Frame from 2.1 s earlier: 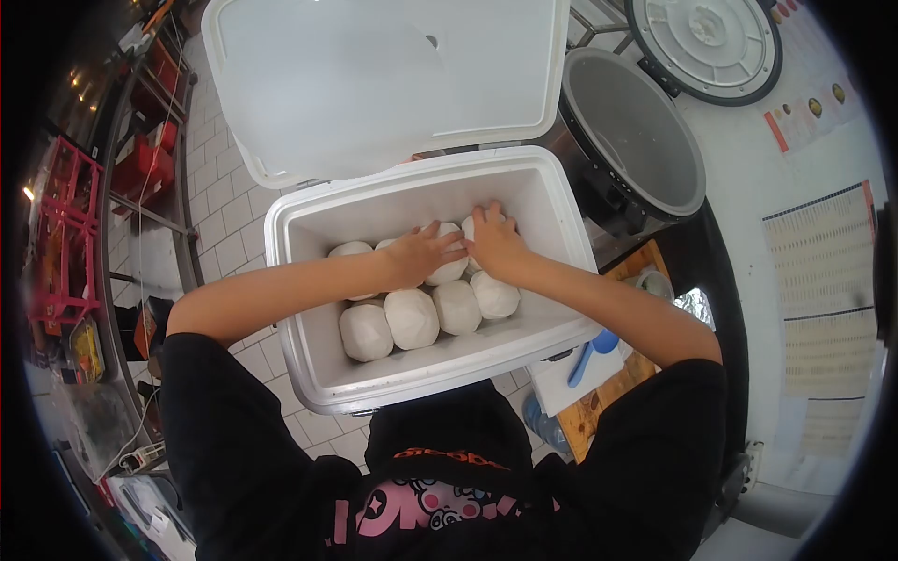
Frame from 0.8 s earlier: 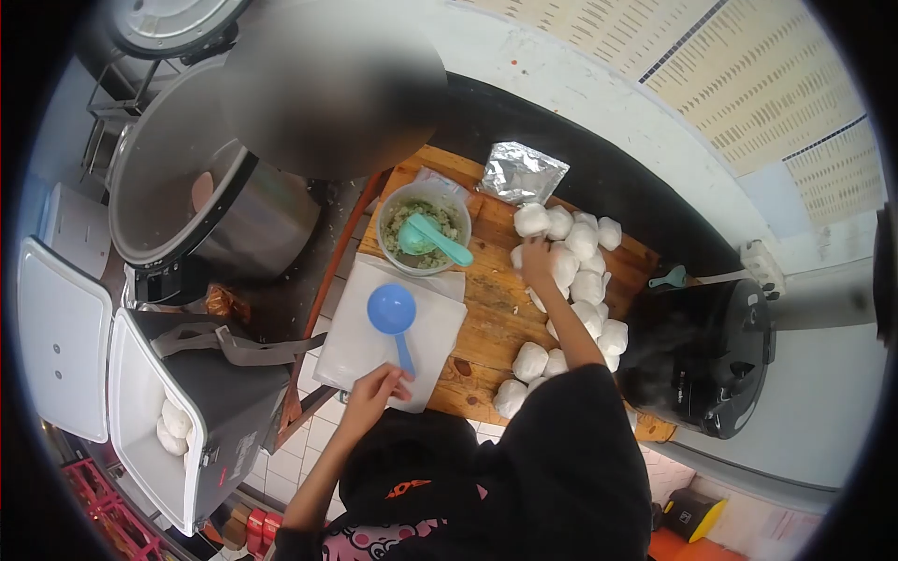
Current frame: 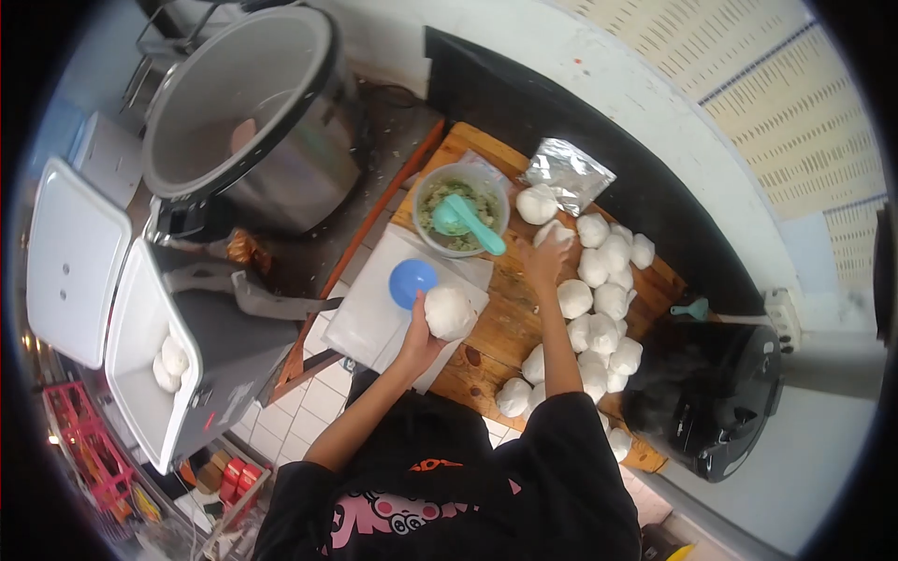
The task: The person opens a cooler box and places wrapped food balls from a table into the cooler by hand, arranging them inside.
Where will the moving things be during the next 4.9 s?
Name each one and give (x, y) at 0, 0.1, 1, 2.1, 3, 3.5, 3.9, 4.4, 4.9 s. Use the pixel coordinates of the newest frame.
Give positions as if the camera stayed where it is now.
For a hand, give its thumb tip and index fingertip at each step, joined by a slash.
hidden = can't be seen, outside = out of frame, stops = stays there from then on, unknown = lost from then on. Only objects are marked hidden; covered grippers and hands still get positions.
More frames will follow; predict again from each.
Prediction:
white paper-wrapped food ball: (449, 311) (430, 314) (214, 362) stops
white paper-wrapped food ball: (554, 237) (559, 232) (248, 255) (229, 340) stops
white paper-wrapped food ball: (536, 203) (536, 203) hidden hidden (540, 212) (518, 297) (499, 307) (379, 332) (133, 438)
white paper-wrapped food ball: hidden hidden hidden hidden hidden hidden hidden (617, 240) (554, 210)
left hand: (417, 292)/(454, 291) (389, 297)/(432, 293) (189, 347)/(196, 346) (199, 345)/(194, 316) (389, 309)/(405, 319) (509, 272)/(522, 279) (473, 286)/(500, 294) (329, 302)/(379, 290) (110, 425)/(128, 408)
right hand: (530, 239)/(559, 225) (540, 242)/(564, 221) (176, 296)/(237, 199) (146, 314)/(171, 330) (535, 208)/(545, 199) (539, 289)/(510, 304) (520, 301)/(518, 304) (614, 242)/(635, 238) (559, 206)/(574, 189)

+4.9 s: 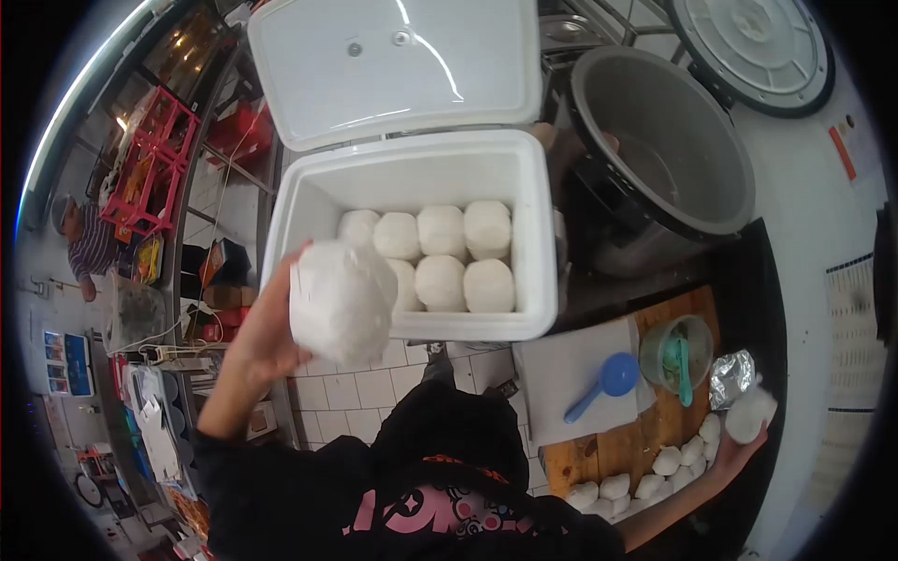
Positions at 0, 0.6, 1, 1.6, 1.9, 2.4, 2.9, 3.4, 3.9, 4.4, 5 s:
white paper-wrapped food ball: (342, 302) (363, 222) (350, 222) (353, 225) (341, 219) (343, 225) (359, 236) hidden hidden hidden hidden
white paper-wrapped food ball: (749, 415) (432, 213) (431, 221) (425, 222) (425, 216) (402, 229) (444, 229) hidden hidden hidden hidden
white paper-wrapped food ball: (666, 460) hidden hidden hidden hidden hidden hidden (668, 459) (661, 450) (659, 476) (662, 489)
left hand: (300, 242)/(359, 258) (346, 187)/(352, 206) (352, 200)/(351, 209) (356, 200)/(350, 207) (361, 233)/(369, 203) (343, 236)/(354, 200) (399, 231)/(407, 228) (547, 290)/(552, 278) (646, 438)/(644, 438) (671, 469)/(676, 462) (654, 493)/(675, 488)
right hand: (759, 418)/(762, 411) (380, 192)/(406, 185) (381, 199)/(411, 192) (376, 207)/(405, 193) (384, 215)/(415, 187) (382, 240)/(376, 201) (460, 245)/(461, 229) (676, 460)/(678, 474) (664, 445)/(682, 453) (652, 484)/(683, 469) (671, 500)/(683, 476)

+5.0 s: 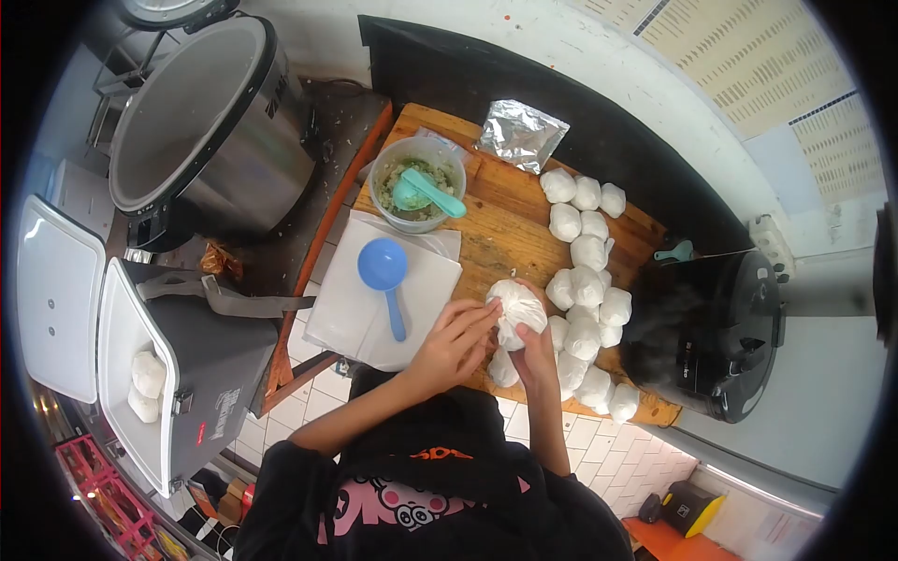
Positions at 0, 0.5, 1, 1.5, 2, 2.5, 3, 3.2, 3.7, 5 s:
white paper-wrapped food ball: (516, 313) (484, 314) (399, 316) (279, 415) (242, 487) (138, 505) (124, 424) (170, 433) hidden hidden
white paper-wrapped food ball: (564, 222) (564, 222) (560, 217) (529, 214) (126, 350) (156, 344) stops
left hand: (487, 339)/(500, 312) (464, 277)/(495, 290) (371, 283)/(410, 287) (239, 398)/(277, 386) (210, 475)/(235, 467) (127, 516)/(121, 488) (97, 460)/(91, 437) (121, 466)/(117, 447) (129, 458)/(124, 447) (304, 414)/(305, 398)
right hand: (515, 326)/(520, 280) (464, 335)/(509, 282) (544, 216)/(576, 210) (547, 209)/(529, 202) (119, 380)/(115, 343) (121, 430)/(99, 393) (111, 424)/(126, 407) (158, 436)/(173, 418) (163, 422)/(176, 415) (412, 371)/(404, 345)

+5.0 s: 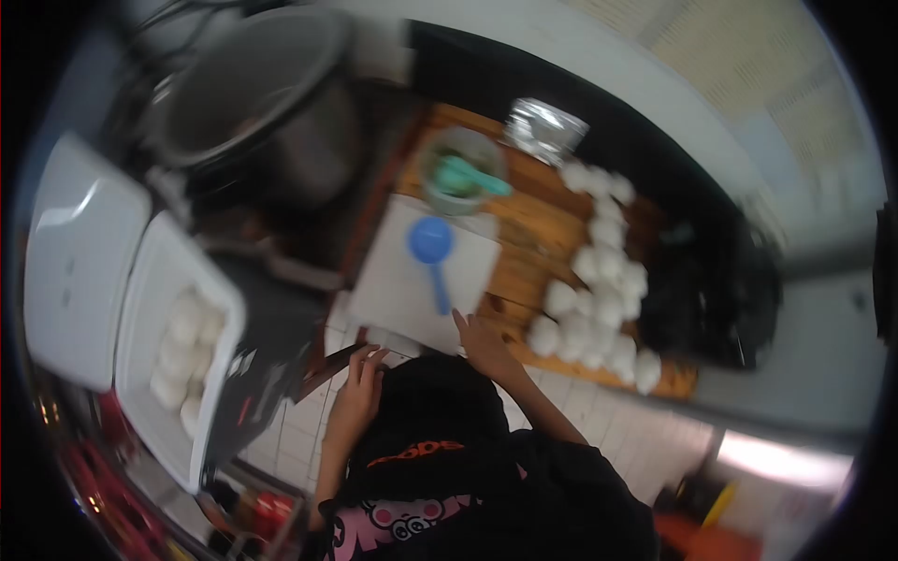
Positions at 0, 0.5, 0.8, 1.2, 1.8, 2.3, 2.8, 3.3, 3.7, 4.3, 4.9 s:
white paper-wrapped food ball: (560, 299) (563, 298) (547, 286) (508, 288) (167, 392) (206, 396) stops
white paper-wrapped food ball: hidden (612, 309) (612, 309) (609, 298) (479, 226) (202, 367) (216, 371) hidden hidden hidden (216, 363)
white paper-wrapped food ball: hidden (572, 339) (572, 339) (572, 339) hidden hidden hidden hidden (572, 329) (486, 323) (394, 332)
white paper-wrapped food ball: (543, 335) (543, 335) (543, 335) (543, 335) (543, 335) (543, 335) (543, 335) (543, 335) (543, 335) (549, 334) (524, 346)
left hand: (378, 376)/(382, 357) (519, 323)/(518, 321) (520, 284)/(522, 286) (489, 251)/(522, 268) (149, 388)/(152, 372) (196, 407)/(184, 388) (187, 390)/(185, 371) (150, 355)/(140, 322) (496, 310)/(500, 317) (473, 289)/(496, 301) (369, 301)/(405, 308)
right hand: (466, 340)/(459, 315) (542, 299)/(566, 287) (538, 289)/(557, 274) (594, 306)/(624, 292) (487, 243)/(499, 194) (209, 377)/(202, 333) (224, 376)/(218, 339) (514, 308)/(532, 296) (559, 327)/(582, 315) (531, 322)/(554, 311) (418, 334)/(412, 331)

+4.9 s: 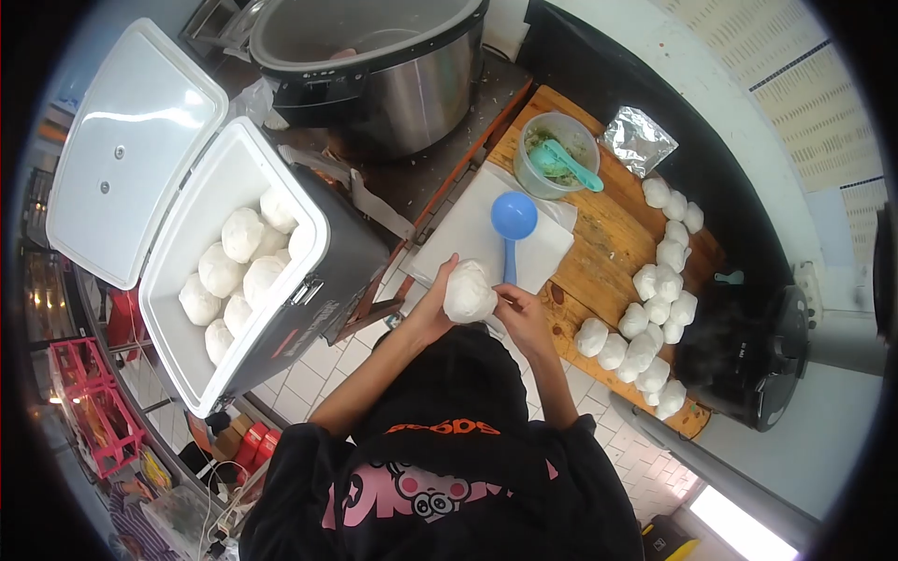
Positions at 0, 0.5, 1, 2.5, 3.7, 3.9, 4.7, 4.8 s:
white paper-wrapped food ball: (469, 292) (403, 342) (260, 191) (263, 201) stops
white paper-wrapped food ball: (591, 337) (594, 332) (597, 336) hidden hidden hidden (255, 263) (255, 263)
white paper-wrapped food ball: hidden hidden hidden hidden (574, 308) (521, 319) (185, 304) (187, 303)
white paper-wrapped food ball: hidden hidden hidden hidden (640, 348) (640, 345) (175, 250) (191, 260)
left hand: (453, 255)/(485, 271) (383, 297)/(410, 305) (229, 177)/(254, 179) (278, 254)/(282, 221) (576, 274)/(580, 287) (540, 321)/(524, 271) (193, 309)/(183, 291) (193, 317)/(182, 293)
right hand: (492, 300)/(486, 295) (577, 321)/(608, 315) (587, 325)/(606, 315) (421, 239)/(418, 229) (622, 346)/(653, 339) (625, 346)/(653, 331) (154, 279)/(166, 226) (179, 276)/(184, 226)

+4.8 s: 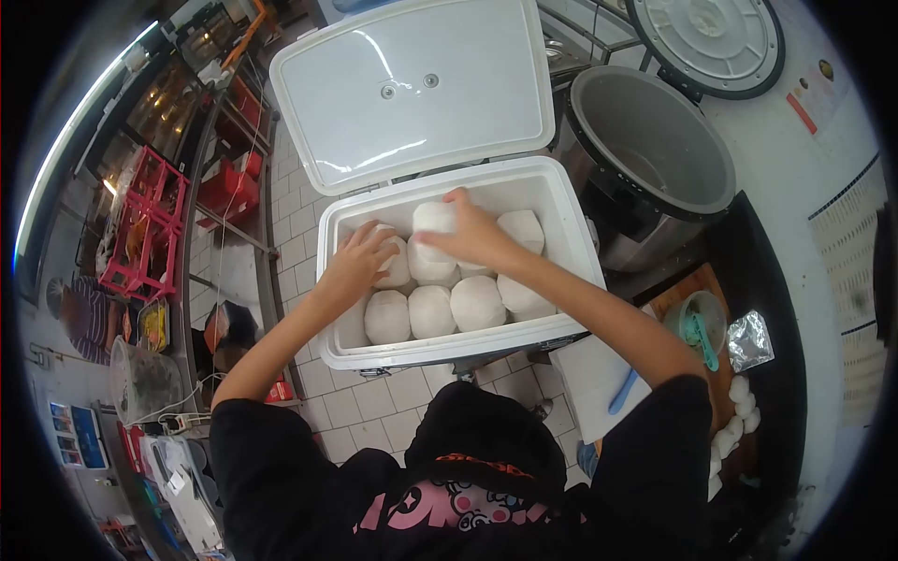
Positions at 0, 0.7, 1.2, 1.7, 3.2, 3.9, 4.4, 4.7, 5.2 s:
white paper-wrapped food ball: (645, 496) (645, 496) (642, 483) (648, 441) hidden hidden hidden (481, 233) (481, 233)
white paper-wrapped food ball: hidden (662, 528) (662, 528) (663, 528) hidden hidden hidden (530, 225) (530, 225)
white paper-wrapped food ball: hidden hidden (715, 465) (715, 465) (715, 465) (723, 453) (683, 405) (544, 354) (483, 291)
white paper-wrapped food ball: (710, 488) (710, 488) (710, 488) (710, 488) (710, 488) (710, 488) (713, 484) (730, 481) (715, 326)
left hand: (385, 274)/(394, 248) (442, 336)/(442, 309) (638, 458)/(633, 461) (660, 427)/(663, 421) (503, 244)/(505, 219) (694, 422)/(690, 428) (692, 372)/(688, 387) (546, 324)/(541, 311) (487, 259)/(465, 262)
right hand: (421, 239)/(447, 199) (628, 354)/(644, 341) (632, 478)/(658, 480) (654, 517)/(673, 516) (530, 272)/(533, 242) (714, 450)/(729, 447) (703, 478)/(722, 482) (731, 471)/(740, 477) (699, 337)/(707, 275)

